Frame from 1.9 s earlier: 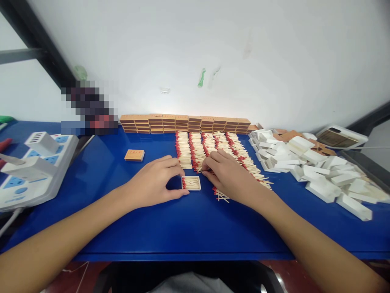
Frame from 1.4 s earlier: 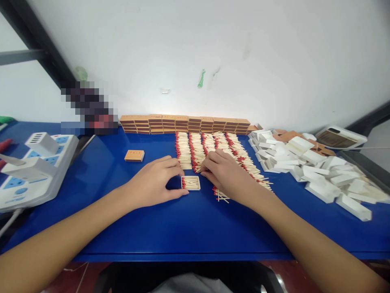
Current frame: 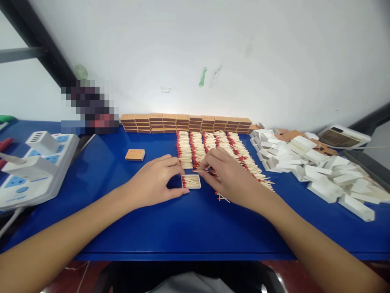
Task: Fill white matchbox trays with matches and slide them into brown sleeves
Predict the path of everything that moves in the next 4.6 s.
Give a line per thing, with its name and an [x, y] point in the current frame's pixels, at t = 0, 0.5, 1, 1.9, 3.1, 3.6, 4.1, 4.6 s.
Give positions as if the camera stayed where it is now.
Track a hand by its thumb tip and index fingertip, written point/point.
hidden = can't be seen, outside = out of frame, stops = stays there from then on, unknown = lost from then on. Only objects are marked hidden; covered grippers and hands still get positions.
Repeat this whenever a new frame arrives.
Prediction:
right hand: [202, 170]/[203, 174] [204, 169]/[203, 173] [198, 178]/[197, 181] [196, 181]/[191, 183] [199, 172]/[198, 178] [204, 169]/[206, 175] [200, 170]/[200, 175] [205, 168]/[206, 174]

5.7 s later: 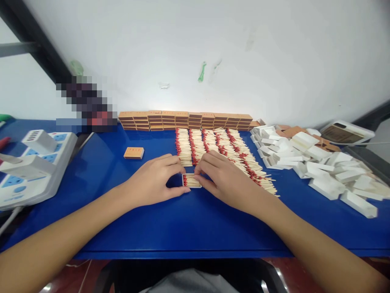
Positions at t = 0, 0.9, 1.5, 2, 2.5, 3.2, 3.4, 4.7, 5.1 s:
right hand: [197, 174]/[199, 179] [199, 171]/[201, 175] [195, 180]/[195, 184] [198, 179]/[198, 184] [206, 167]/[206, 172] [201, 169]/[203, 173] [198, 175]/[199, 180] stops

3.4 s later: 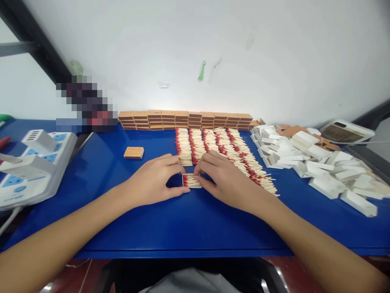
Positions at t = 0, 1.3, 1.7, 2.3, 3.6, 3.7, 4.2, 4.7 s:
white tray filled with matches: [192, 181] [193, 184] [193, 184] [193, 184] [192, 184] [192, 184] [192, 184] [187, 175]
left hand: [188, 189]/[185, 177] [189, 192]/[185, 181] [189, 191]/[185, 180] [190, 192]/[185, 181] [190, 191]/[185, 180] [189, 191]/[186, 180] [190, 192]/[186, 179] [184, 183]/[181, 172]
right hand: [198, 174]/[199, 179] [196, 177]/[199, 182] [196, 176]/[198, 181] [193, 180]/[196, 179] [194, 182]/[192, 185] [195, 183]/[191, 186] [199, 182]/[192, 187] [253, 116]/[255, 123]

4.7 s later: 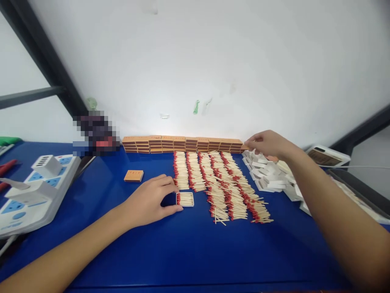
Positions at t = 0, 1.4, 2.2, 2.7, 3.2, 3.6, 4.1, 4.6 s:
white tray filled with matches: [185, 199] [187, 200] [197, 192] [198, 184] [199, 182] [198, 178] hidden hidden
brown matchbox sleeve: [236, 142] [176, 181] [177, 187] [179, 183] [181, 181] [184, 178] [190, 183] [153, 163]
left hand: [182, 207]/[179, 196] [172, 190]/[175, 179] [174, 195]/[177, 181] [177, 192]/[178, 178] [177, 190]/[178, 177] [180, 185]/[180, 173] [185, 192]/[186, 178] [148, 171]/[148, 161]
right hand: [244, 143]/[246, 149] [189, 213]/[193, 195] [203, 197]/[197, 185] [202, 191]/[200, 179] [202, 189]/[200, 177] [201, 187]/[195, 171] [188, 221]/[198, 167] [194, 208]/[199, 165]

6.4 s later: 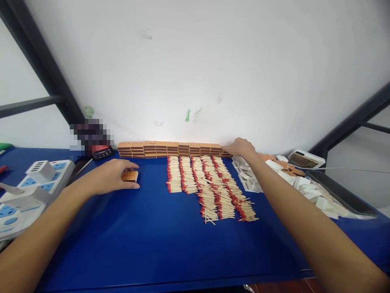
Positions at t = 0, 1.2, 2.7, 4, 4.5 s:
brown matchbox sleeve: [227, 149] [157, 199] hidden [148, 191] [148, 191]
left hand: [141, 185]/[139, 170] [163, 206]/[162, 199] [177, 235]/[183, 201] [176, 237]/[175, 223] [176, 236]/[175, 222]
right hand: [222, 149]/[234, 146] [230, 156]/[230, 157] [185, 220]/[185, 223] [206, 220]/[211, 223] [220, 228]/[219, 233]

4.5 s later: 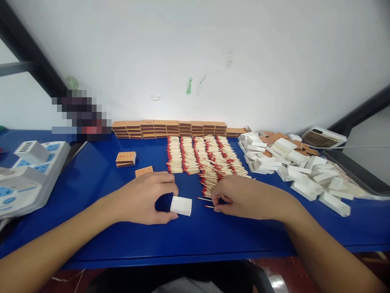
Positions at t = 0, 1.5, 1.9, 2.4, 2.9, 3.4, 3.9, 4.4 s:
bunch of red-tipped matches: [209, 199] [211, 198] [211, 202] [213, 204] [211, 200] [210, 182] [194, 169] [184, 174]
left hand: [175, 215]/[174, 202] [174, 215]/[173, 202] [174, 216]/[173, 202] [175, 214]/[174, 201] [176, 210]/[176, 200] [181, 208]/[181, 194] [201, 181]/[201, 184] [195, 178]/[189, 187]
right hand: [221, 207]/[219, 212] [211, 201]/[218, 200] [213, 204]/[221, 204] [222, 208]/[224, 208] [222, 205]/[223, 204] [218, 183]/[221, 184] [186, 171]/[194, 176] [182, 175]/[185, 175]

